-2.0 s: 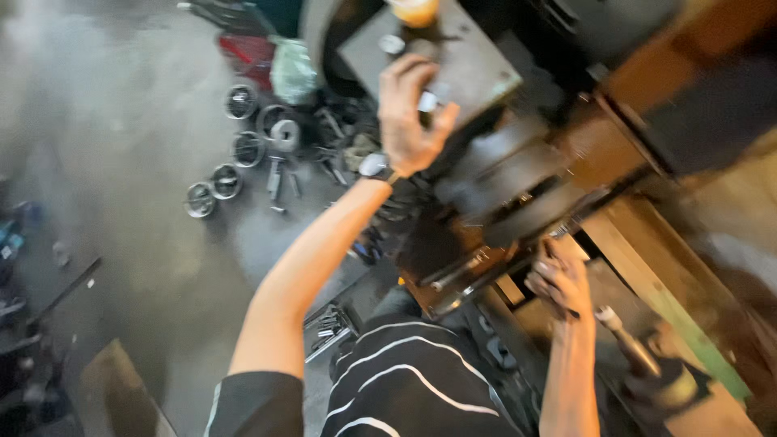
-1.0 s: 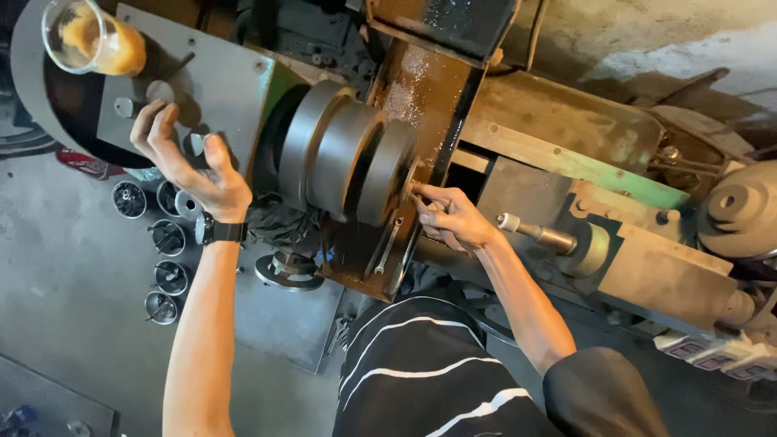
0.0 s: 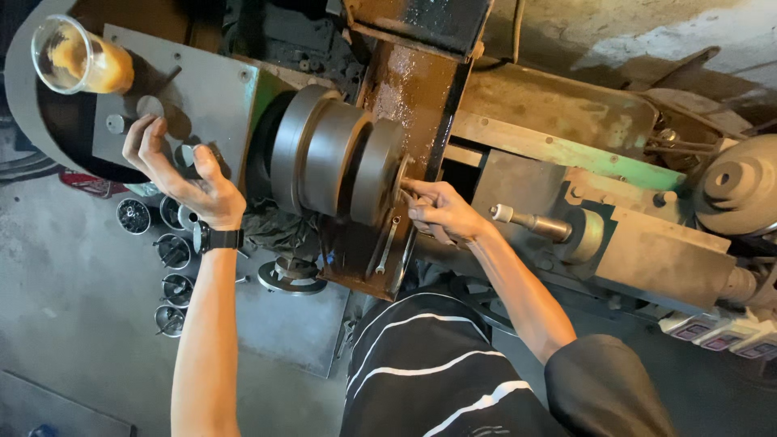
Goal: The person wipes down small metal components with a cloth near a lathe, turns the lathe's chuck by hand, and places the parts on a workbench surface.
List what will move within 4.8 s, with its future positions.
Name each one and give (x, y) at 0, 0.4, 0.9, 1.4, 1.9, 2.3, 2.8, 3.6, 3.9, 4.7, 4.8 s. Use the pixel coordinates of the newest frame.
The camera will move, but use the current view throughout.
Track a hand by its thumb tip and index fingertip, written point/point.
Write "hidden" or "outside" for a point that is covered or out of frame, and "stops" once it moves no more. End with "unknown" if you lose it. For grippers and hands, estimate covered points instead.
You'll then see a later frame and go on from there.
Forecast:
olive-grey cloth rag: (274, 228) (274, 228) (274, 228) (274, 228) (274, 228) (274, 228) (274, 228) outside (258, 423) (340, 367) (346, 368)
thin dark hand file: (415, 200) (574, 290) (470, 207) (689, 337) (724, 326) (689, 283) hidden hidden hidden hidden hidden
left hand: (195, 147)/(167, 122) (544, 89)/(552, 37) (234, 150)/(196, 125) unknown
right hand: (409, 213)/(391, 187) (557, 298)/(565, 261) (468, 226)/(466, 193) (678, 342)/(672, 340) (714, 325)/(711, 323) (690, 290)/(679, 290) (617, 279)/(612, 281) (416, 347)/(410, 323) (321, 397)/(313, 387) (475, 322)/(473, 316) (478, 324)/(476, 321)

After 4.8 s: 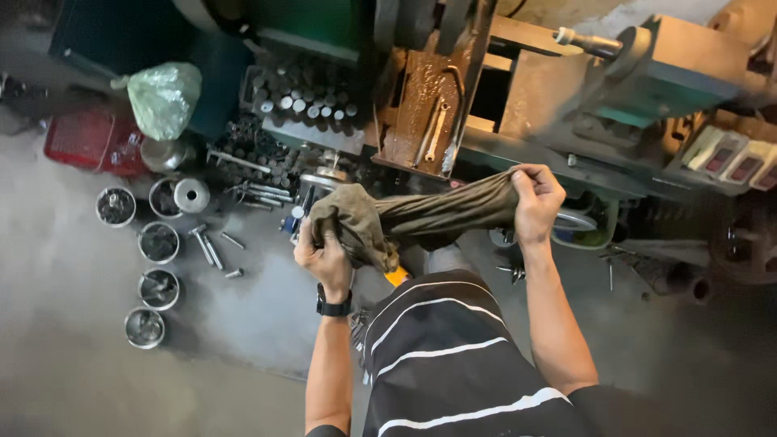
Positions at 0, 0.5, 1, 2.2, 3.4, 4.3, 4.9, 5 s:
olive-grey cloth rag: (388, 218) (411, 201) (498, 165) (485, 90) (480, 105) (555, 331) (550, 312) (536, 300)
thin dark hand file: hidden hidden hidden (383, 96) (410, 126) hidden hidden hidden
left hand: (320, 219)/(324, 216) (391, 195)/(389, 190) (480, 136)/(469, 117) (380, 101)/(371, 89) (417, 123)/(423, 115) (547, 310)/(550, 305) (578, 297)/(574, 292) (563, 293)/(555, 290)
right hand: (516, 173)/(515, 168) (435, 222)/(436, 207) (545, 159)/(551, 135) (468, 58)/(466, 27) (503, 72)/(502, 49) (628, 354)/(636, 347) outside outside

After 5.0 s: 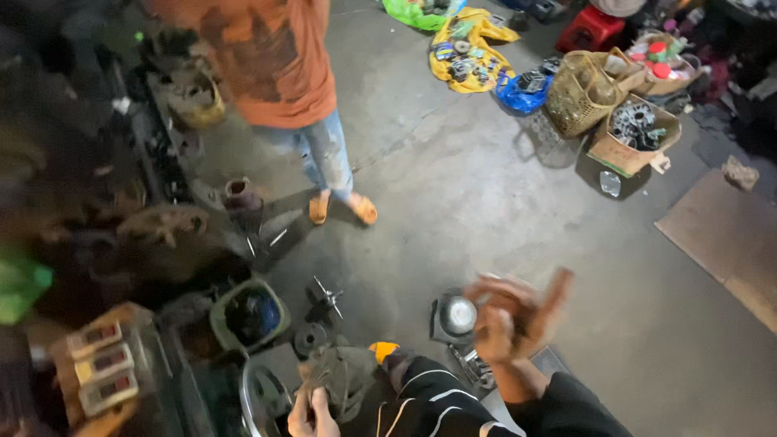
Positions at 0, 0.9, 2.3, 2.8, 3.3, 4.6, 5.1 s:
olive-grey cloth rag: (340, 381) outside outside outside outside outside outside
left hand: (317, 384)/(320, 378) outside/(332, 429) unknown
right hand: (495, 302)/(562, 272) outside/(355, 435) outside outside outside outside unknown

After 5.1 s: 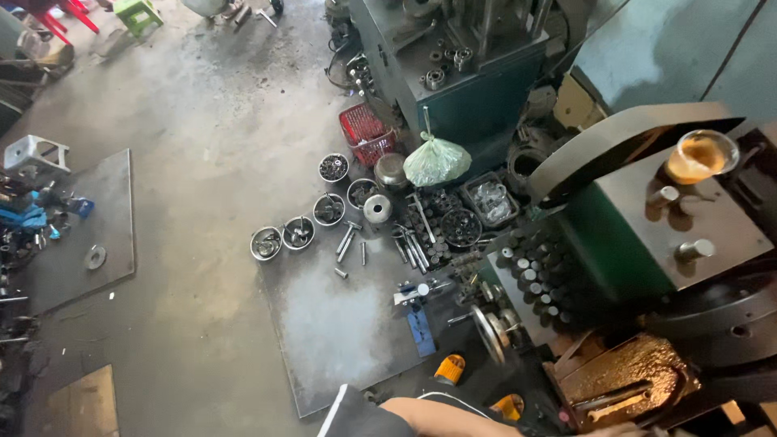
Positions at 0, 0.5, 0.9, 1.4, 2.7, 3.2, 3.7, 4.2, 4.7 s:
olive-grey cloth rag: (651, 393) (551, 358) (556, 372) (567, 259) (538, 243) stops
round steel lathe chuck: (722, 334) (722, 334) (722, 334) (722, 334) (722, 334) (744, 319) (726, 314) stops
small steel gear shaft: (696, 250) (696, 250) (696, 250) (696, 250) outside (769, 398) outside (768, 386) (765, 388)
left hand: outside/(619, 416) (543, 370)/(544, 358) (549, 397)/(558, 360) (561, 293)/(561, 255) (644, 335)/(658, 326) outside outside outside outside

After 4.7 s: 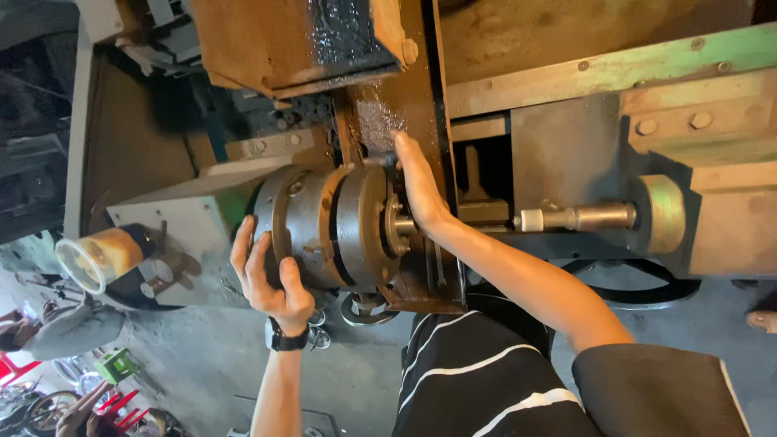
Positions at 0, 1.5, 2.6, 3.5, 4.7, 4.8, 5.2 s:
round steel lathe chuck: (325, 226) (326, 243) (301, 266) stops
bent metal lever tool: (452, 230) (452, 230) (405, 317) (396, 289) (413, 340) (460, 360) (446, 251)
left hand: (285, 256)/(266, 233) (284, 242)/(258, 228) (441, 201)/(442, 175) (415, 193)/(424, 170) (453, 196)/(429, 161) (453, 194)/(430, 160) (456, 193)/(420, 179)
right hand: (401, 135)/(390, 131) (442, 302)/(471, 284) (414, 341)/(392, 342) (397, 310)/(384, 292) (433, 363)/(423, 362) (447, 356)/(431, 338) (446, 280)/(454, 259)

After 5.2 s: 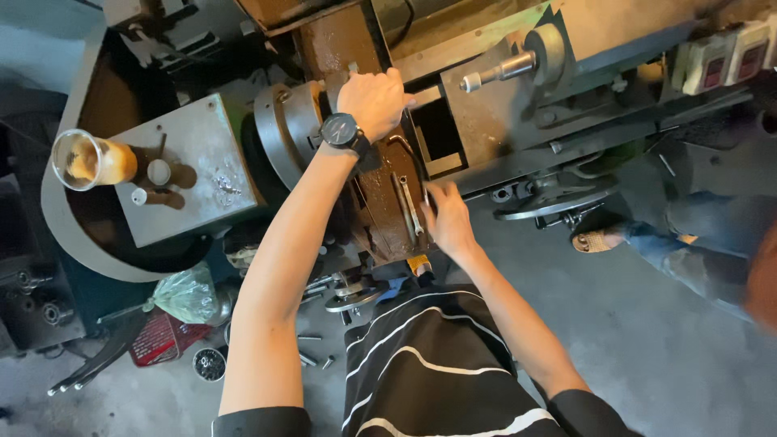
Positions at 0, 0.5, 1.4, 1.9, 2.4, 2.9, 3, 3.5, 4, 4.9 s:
olive-grey cloth rag: (240, 259) (240, 259) (240, 259) (240, 259) (262, 267) (276, 267) stops
small steel gear shaft: hidden hidden (384, 258) (210, 190) stops
bent metal lever tool: (420, 180) (424, 198) stops
left hand: (418, 99)/(388, 96) (398, 55)/(383, 55) (383, 273)/(373, 251) (217, 195)/(200, 179) (269, 286)/(248, 278) (297, 285)/(264, 271) (297, 283)/(261, 272) (456, 297)/(458, 270) (542, 303)/(528, 277) (559, 306)/(545, 285)
right hand: (426, 205)/(428, 183) (385, 128)/(379, 128) (405, 244)/(396, 227) (433, 282)/(430, 274) (299, 265)/(301, 265) (366, 272)/(372, 258) (433, 273)/(436, 264) (649, 206)/(679, 195) (684, 95)/(732, 60) (622, 94)/(628, 90)

